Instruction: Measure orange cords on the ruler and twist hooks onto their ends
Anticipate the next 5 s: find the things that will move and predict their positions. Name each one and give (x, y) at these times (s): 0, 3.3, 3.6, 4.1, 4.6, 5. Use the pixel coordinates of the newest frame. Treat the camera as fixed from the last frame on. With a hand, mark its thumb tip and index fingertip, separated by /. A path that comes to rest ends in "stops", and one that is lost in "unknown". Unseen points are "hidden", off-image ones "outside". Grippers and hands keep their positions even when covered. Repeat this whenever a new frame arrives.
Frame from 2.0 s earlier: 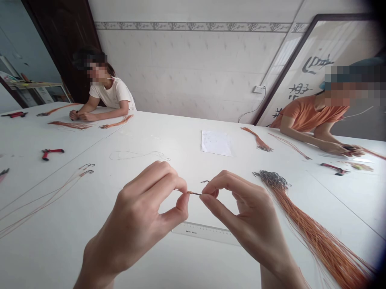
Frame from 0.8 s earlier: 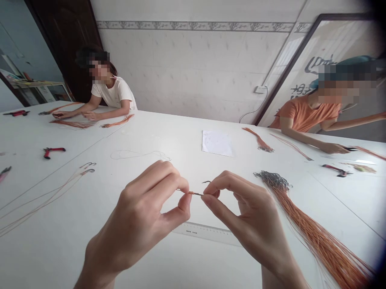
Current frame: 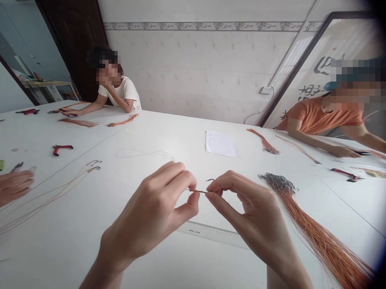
orange cord with metal hook: hidden (100, 168) (151, 188) (174, 204) (177, 208) (179, 215)
left hand: (190, 189)/(191, 198) (102, 169)/(102, 169) (153, 187)/(153, 189) (173, 205)/(175, 208) (174, 208)/(176, 210) (176, 212)/(178, 217)

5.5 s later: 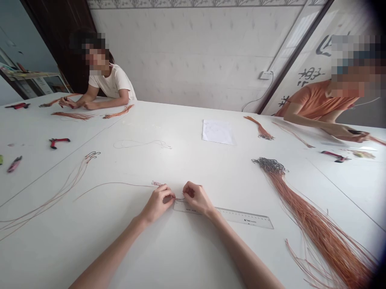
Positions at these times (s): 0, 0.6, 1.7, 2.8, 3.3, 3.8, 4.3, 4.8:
orange cord with metal hook: (177, 199) (177, 199) (177, 192) (213, 163) (218, 169) stops
left hand: (173, 197)/(176, 201) (173, 198)/(176, 202) (174, 191)/(174, 196) (200, 158)/(206, 166) (200, 170)/(211, 174) (200, 171)/(208, 177) stops
right hand: (187, 195)/(186, 195) (189, 197)/(187, 197) (186, 188)/(185, 189) (224, 167)/(223, 178) (228, 171)/(230, 183) (228, 173)/(232, 183) stops

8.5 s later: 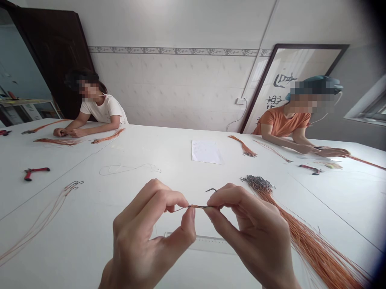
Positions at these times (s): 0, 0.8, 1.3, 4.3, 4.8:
orange cord with metal hook: (197, 206) (197, 205) (196, 204) (264, 190) (274, 192)
left hand: (180, 204)/(188, 214) (180, 203)/(186, 213) (180, 203)/(185, 215) (69, 195)/(72, 193) unknown
right hand: (208, 206)/(211, 213) (207, 206)/(211, 214) (207, 205)/(209, 213) (265, 191)/(264, 190) (278, 191)/(273, 191)

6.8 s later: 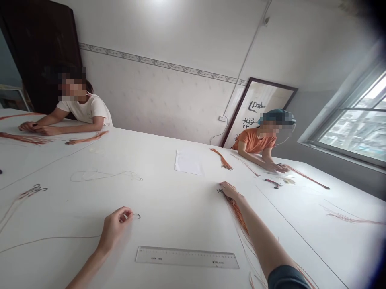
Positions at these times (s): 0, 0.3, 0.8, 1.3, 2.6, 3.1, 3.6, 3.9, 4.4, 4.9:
orange cord with metal hook: (131, 214) (132, 215) (132, 215) (138, 224) (144, 246) stops
left hand: (133, 214)/(131, 218) (134, 214)/(132, 218) (134, 214)/(132, 218) (140, 221)/(139, 225) (138, 245)/(139, 251) stops
right hand: (219, 186)/(220, 183) (220, 186)/(221, 184) (244, 191)/(244, 190) (208, 196)/(208, 196) (155, 242)/(154, 249) stops

